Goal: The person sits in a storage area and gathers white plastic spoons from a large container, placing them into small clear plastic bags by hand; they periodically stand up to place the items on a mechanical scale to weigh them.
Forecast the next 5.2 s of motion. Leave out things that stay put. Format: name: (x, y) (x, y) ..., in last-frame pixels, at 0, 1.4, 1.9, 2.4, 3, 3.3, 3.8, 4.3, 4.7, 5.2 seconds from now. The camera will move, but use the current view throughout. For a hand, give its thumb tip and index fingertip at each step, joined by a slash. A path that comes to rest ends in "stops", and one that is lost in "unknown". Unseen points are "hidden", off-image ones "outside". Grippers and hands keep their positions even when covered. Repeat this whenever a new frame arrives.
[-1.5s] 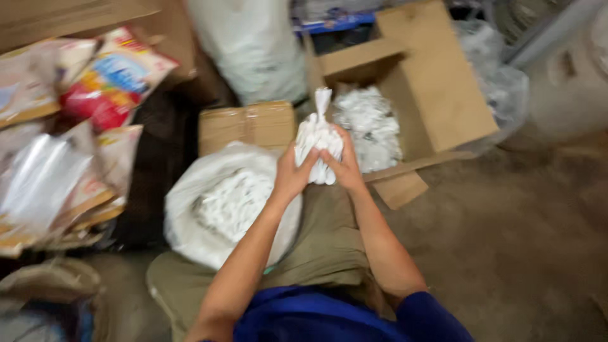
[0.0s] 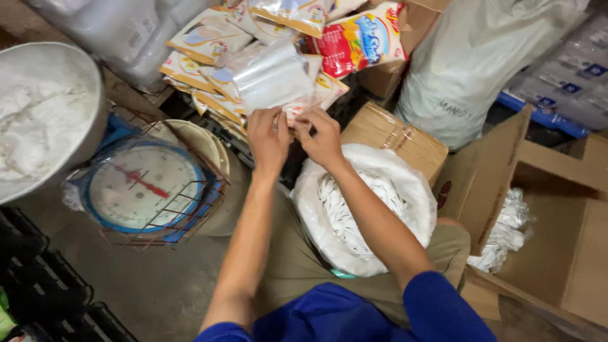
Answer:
crinkled clear plastic bag: (275, 87) (200, 136) (258, 138) (268, 175) (317, 148) (325, 142) (249, 175) (251, 123) (114, 106) (117, 107)
left hand: (281, 115)/(278, 111) (149, 120)/(146, 112) (202, 143)/(224, 145) (258, 154)/(254, 169) (251, 174)/(244, 177) (256, 177)/(226, 164) (247, 166)/(245, 158) (210, 170)/(201, 169) (115, 129)/(114, 106) (144, 138)/(142, 117)
right hand: (298, 124)/(298, 119) (224, 117)/(231, 116) (299, 109)/(303, 115) (285, 166)/(286, 144) (354, 140)/(353, 137) (353, 124)/(351, 123) (263, 164)/(255, 153) (269, 122)/(266, 105) (143, 142)/(128, 122) (217, 119)/(211, 116)

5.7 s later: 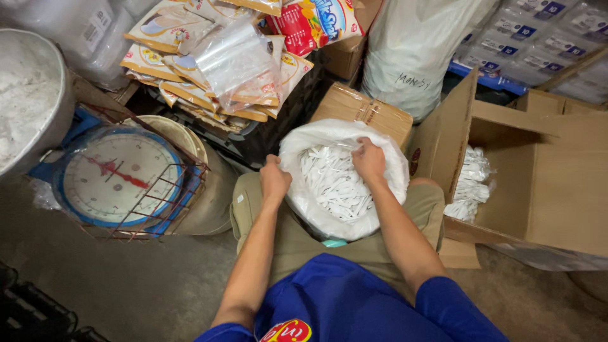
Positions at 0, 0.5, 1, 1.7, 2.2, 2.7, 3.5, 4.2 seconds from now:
small clear plastic bag: (337, 152) (340, 165) (333, 180) (332, 180) (341, 200) hidden hidden hidden
bunch of white plastic spoons: hidden hidden hidden hidden hidden hidden (358, 147) (323, 156)
left hand: (285, 172)/(276, 161) (298, 154)/(300, 160) (332, 177)/(319, 180) (326, 173)/(320, 166) (320, 173)/(316, 172) (319, 123)/(320, 119) (368, 170)/(359, 129) (329, 160)/(327, 147)
right hand: (351, 152)/(358, 141) (382, 150)/(395, 145) (340, 178)/(342, 170) (345, 179)/(353, 169) (351, 196)/(351, 191) (361, 151)/(362, 137) (359, 156)/(356, 143) (321, 164)/(322, 149)

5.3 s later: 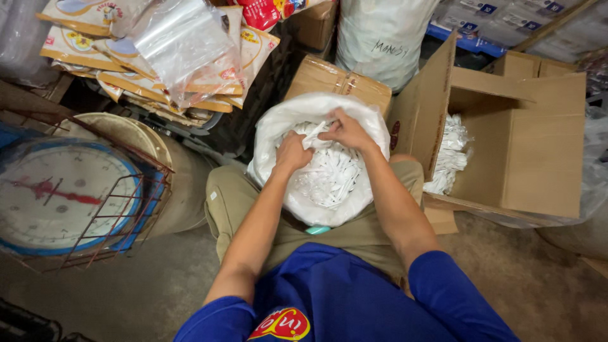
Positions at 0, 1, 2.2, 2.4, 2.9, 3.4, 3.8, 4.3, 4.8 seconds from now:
bunch of white plastic spoons: (313, 139) (298, 117) (311, 134) (305, 122) (318, 131) (333, 143) (327, 141) (319, 125) (327, 129)
left hand: (313, 152)/(311, 141) (307, 124)/(304, 121) (330, 143)/(326, 136) (329, 125)/(324, 122) (335, 131)/(328, 129) (346, 155)/(342, 144) (343, 156)/(343, 145) (343, 135)/(342, 125) (350, 131)/(343, 124)
right hand: (327, 137)/(331, 114) (351, 154)/(350, 137) (326, 160)/(326, 148) (346, 146)/(338, 140) (356, 140)/(334, 141) (361, 123)/(349, 121) (329, 122)/(323, 116) (369, 122)/(353, 107) (355, 131)/(341, 122)

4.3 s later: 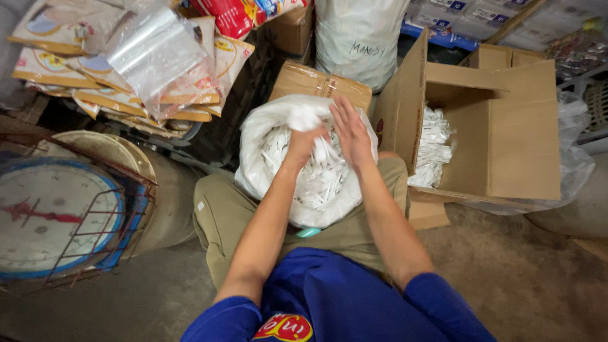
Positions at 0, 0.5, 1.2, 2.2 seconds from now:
bunch of white plastic spoons: (305, 124) (312, 128) (312, 142) (310, 134)
left hand: (329, 133)/(328, 123) (335, 128)/(328, 121) (329, 145)/(325, 133) (325, 139)/(312, 126)
right hand: (353, 118)/(337, 104) (341, 129)/(326, 120) (316, 125)/(306, 102) (317, 161)/(317, 150)

